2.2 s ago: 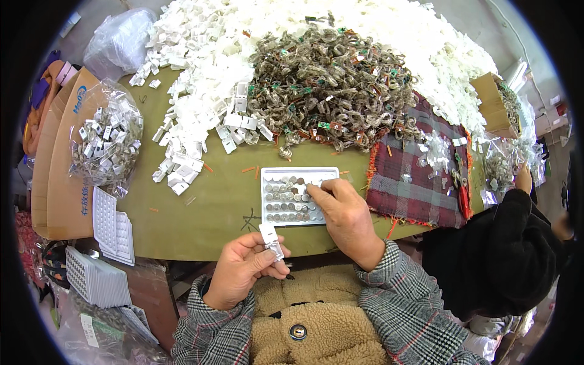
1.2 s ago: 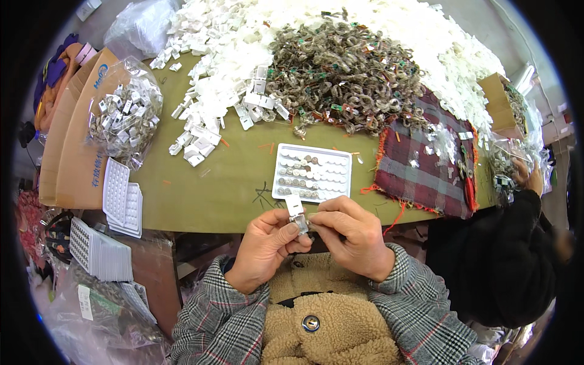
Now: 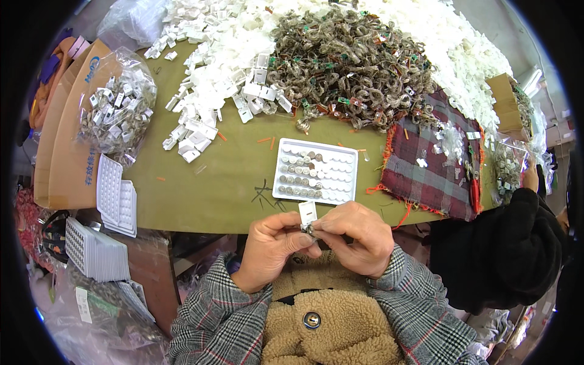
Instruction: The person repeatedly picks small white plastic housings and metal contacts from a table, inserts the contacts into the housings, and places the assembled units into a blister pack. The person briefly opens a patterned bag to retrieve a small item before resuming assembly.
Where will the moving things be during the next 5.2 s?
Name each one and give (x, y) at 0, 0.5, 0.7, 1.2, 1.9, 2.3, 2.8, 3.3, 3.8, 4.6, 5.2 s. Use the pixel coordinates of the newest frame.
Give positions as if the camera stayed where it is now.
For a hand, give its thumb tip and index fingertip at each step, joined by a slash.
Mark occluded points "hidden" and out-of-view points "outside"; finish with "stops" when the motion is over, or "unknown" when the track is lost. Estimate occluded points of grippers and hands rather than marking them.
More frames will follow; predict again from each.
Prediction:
white battery case with attached string light: (308, 218) (291, 216) (291, 215) (303, 211) (303, 228) (305, 238) (324, 239) (357, 236) (344, 243) (351, 243) (346, 251)
left hand: (306, 237)/(311, 218) (290, 224)/(298, 213) (289, 223)/(298, 211) (299, 227)/(306, 212) (301, 240)/(308, 231) (292, 234)/(310, 231) (314, 225)/(325, 237) (351, 242)/(355, 232) (337, 231)/(351, 231) (353, 243)/(356, 235) (347, 250)/(352, 244)
right hand: (319, 234)/(318, 222) (331, 199)/(326, 188) (332, 204)/(319, 187) (312, 222)/(312, 213) (331, 236)/(319, 224) (307, 246)/(309, 228) (327, 251)/(338, 240) (359, 244)/(371, 232) (352, 256)/(356, 245) (425, 175)/(428, 172) (415, 165)/(417, 160)

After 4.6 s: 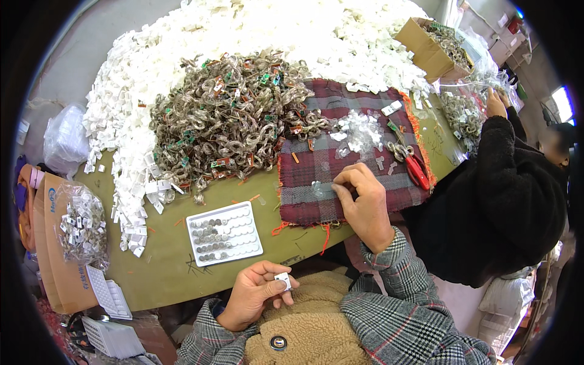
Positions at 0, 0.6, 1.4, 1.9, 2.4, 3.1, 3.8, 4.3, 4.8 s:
white battery case with attached string light: (283, 281) (282, 288) (278, 288) (253, 289) (253, 291) (186, 267) (129, 236) (162, 267) (203, 297)
coiled wire light with green circuit board: hidden hidden hidden hidden hidden hidden (244, 274) (231, 282) (226, 288)
left hand: (283, 281)/(287, 272) (282, 288)/(287, 280) (278, 288)/(283, 277) (245, 291)/(254, 272) (247, 290)/(250, 280) (187, 226)/(184, 224) (138, 219)/(145, 226) (240, 303)/(233, 300) (224, 293)/(221, 281)
right hand: (339, 185)/(340, 181) (326, 179)/(327, 172) (320, 186)/(320, 179) (267, 284)/(264, 279) (260, 291)/(254, 288) (264, 250)/(256, 242) (239, 264)/(231, 264) (225, 279)/(210, 257) (234, 288)/(221, 275)

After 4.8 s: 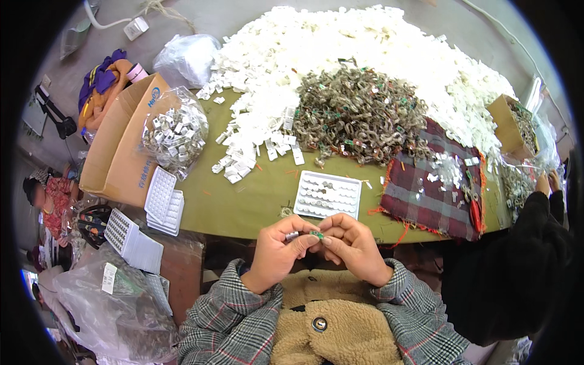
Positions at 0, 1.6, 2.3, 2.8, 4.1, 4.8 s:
white battery case with attached string light: (291, 236) hidden (304, 235) (298, 241) (290, 249) hidden
white hinged plastic housing: hidden (258, 135) (327, 227) (316, 230) (309, 251) (312, 240)
coiled wire light with green circuit board: (317, 236) hidden (341, 225) (324, 236) (327, 249) (323, 249)
left hand: (315, 239)/(316, 229) (253, 126)/(253, 125) (325, 238)/(327, 229) (320, 240)/(323, 232) (324, 259)/(313, 246) (299, 235)/(318, 237)
right hand: (324, 239)/(316, 225) (351, 217)/(352, 215) (340, 233)/(342, 227) (333, 243)/(331, 237) (333, 254)/(337, 249) (327, 261)/(330, 256)

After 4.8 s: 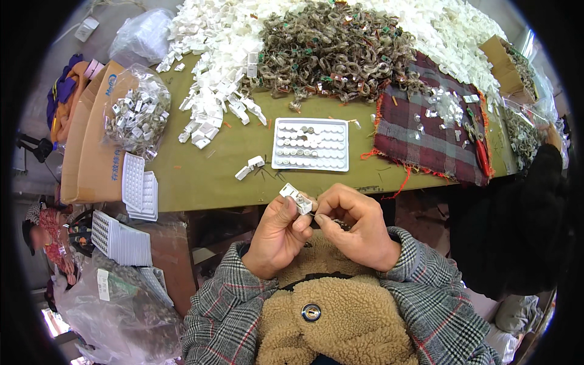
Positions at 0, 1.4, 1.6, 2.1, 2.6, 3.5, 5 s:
white battery case with attached string light: hidden (251, 192) (257, 190) (274, 200) (276, 206) (275, 194) (267, 206)
white hinged plastic housing: (297, 199) (264, 180) (271, 177) (291, 184) (295, 190) (291, 183) (280, 182)
coiled wire light with green circuit board: (311, 208) (286, 207) (291, 204) (306, 207) (309, 211) (309, 208) hidden
left hand: (280, 195)/(304, 195) (261, 186)/(272, 177) (268, 185)/(279, 174) (285, 194)/(293, 186) (288, 201)/(297, 192) (291, 190)/(299, 182) (280, 194)/(290, 187)
right hand: (318, 222)/(321, 216) (332, 156)/(323, 142) (332, 157)/(318, 144) (312, 194)/(305, 183) (308, 198)/(295, 180) (330, 149)/(329, 142) (300, 213)/(285, 193)

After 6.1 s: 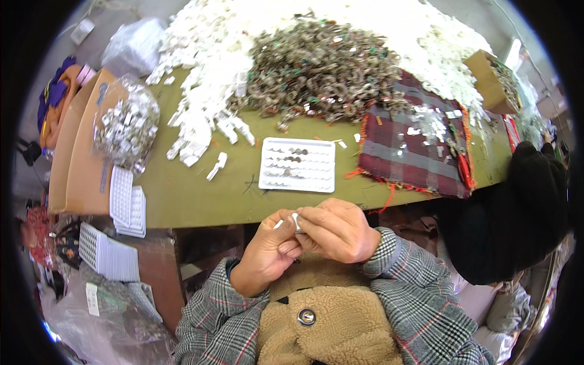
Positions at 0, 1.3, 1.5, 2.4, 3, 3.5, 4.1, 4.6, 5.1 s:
white battery case with attached string light: (278, 224) (292, 218) (277, 221) (277, 218) (254, 218) (234, 218) (233, 212) (229, 206) hidden
white hinged plastic housing: (297, 222) (316, 218) (301, 219) (301, 216) (270, 211) (243, 207) hidden hidden hidden
white hinged plastic housing: (217, 166) (217, 166) (217, 166) (217, 166) (223, 173) (289, 193) (245, 196) (237, 190) (238, 188)
coiled wire light with green circuit board: hidden (330, 223) (299, 197) (217, 188) (176, 184) (236, 171) hidden hidden hidden
coiled wire light with green circuit board: (284, 123) (284, 123) (284, 123) (284, 123) (284, 123) (284, 123) (284, 123) (287, 103) (267, 200)
left hand: (284, 215)/(298, 218) (301, 214)/(315, 205) (286, 217)/(300, 206) (290, 214)/(299, 201) (224, 184)/(218, 178) (266, 207)/(262, 195) (248, 206)/(258, 194) (238, 197)/(252, 189) (232, 197)/(254, 185)
right hand: (308, 237)/(303, 220) (359, 191)/(362, 186) (316, 214)/(315, 209) (315, 212)/(313, 205) (302, 214)/(295, 202) (302, 217)/(305, 202) (302, 133)/(296, 129) (292, 94)/(290, 91) (282, 204)/(272, 195)

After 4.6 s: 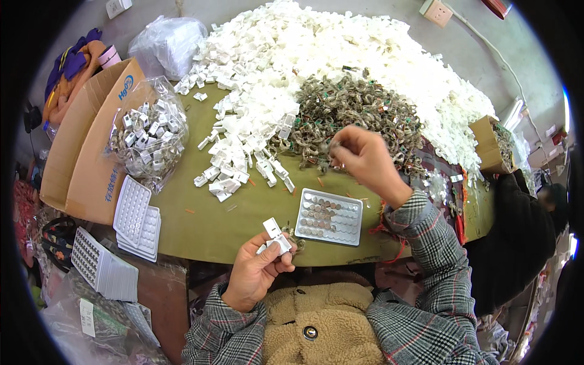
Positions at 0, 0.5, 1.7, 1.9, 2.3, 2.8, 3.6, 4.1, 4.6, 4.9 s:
white hinged plastic housing: hidden hidden (298, 287) (297, 291) (293, 284) (290, 269) (289, 281) (288, 286) (291, 282) (292, 280)
white hinged plastic housing: (276, 235) (285, 237) (322, 277) (327, 281) (317, 273) (309, 258) (307, 272) (311, 278) (308, 267) (318, 268)
coiled wire light with green circuit board: (328, 157) (311, 251) (337, 290) (336, 293) (324, 282) (330, 282) (339, 281) (338, 280) (328, 277) hidden
left hand: (273, 241)/(287, 234) (274, 243)/(296, 234) (320, 287)/(321, 274) (316, 288)/(321, 279) (308, 277)/(316, 270) (316, 267)/(311, 254) (312, 279)/(307, 265) (321, 284)/(312, 273) (302, 272)/(313, 261) (313, 277)/(312, 267)
right hand: (335, 150)/(334, 147) (321, 255)/(318, 247) (339, 288)/(338, 281) (337, 289)/(335, 285) (325, 290)/(330, 279) (322, 274)/(326, 264) (327, 285)/(329, 277) (328, 280)/(331, 275) (328, 280)/(327, 276) (327, 285)/(325, 278)

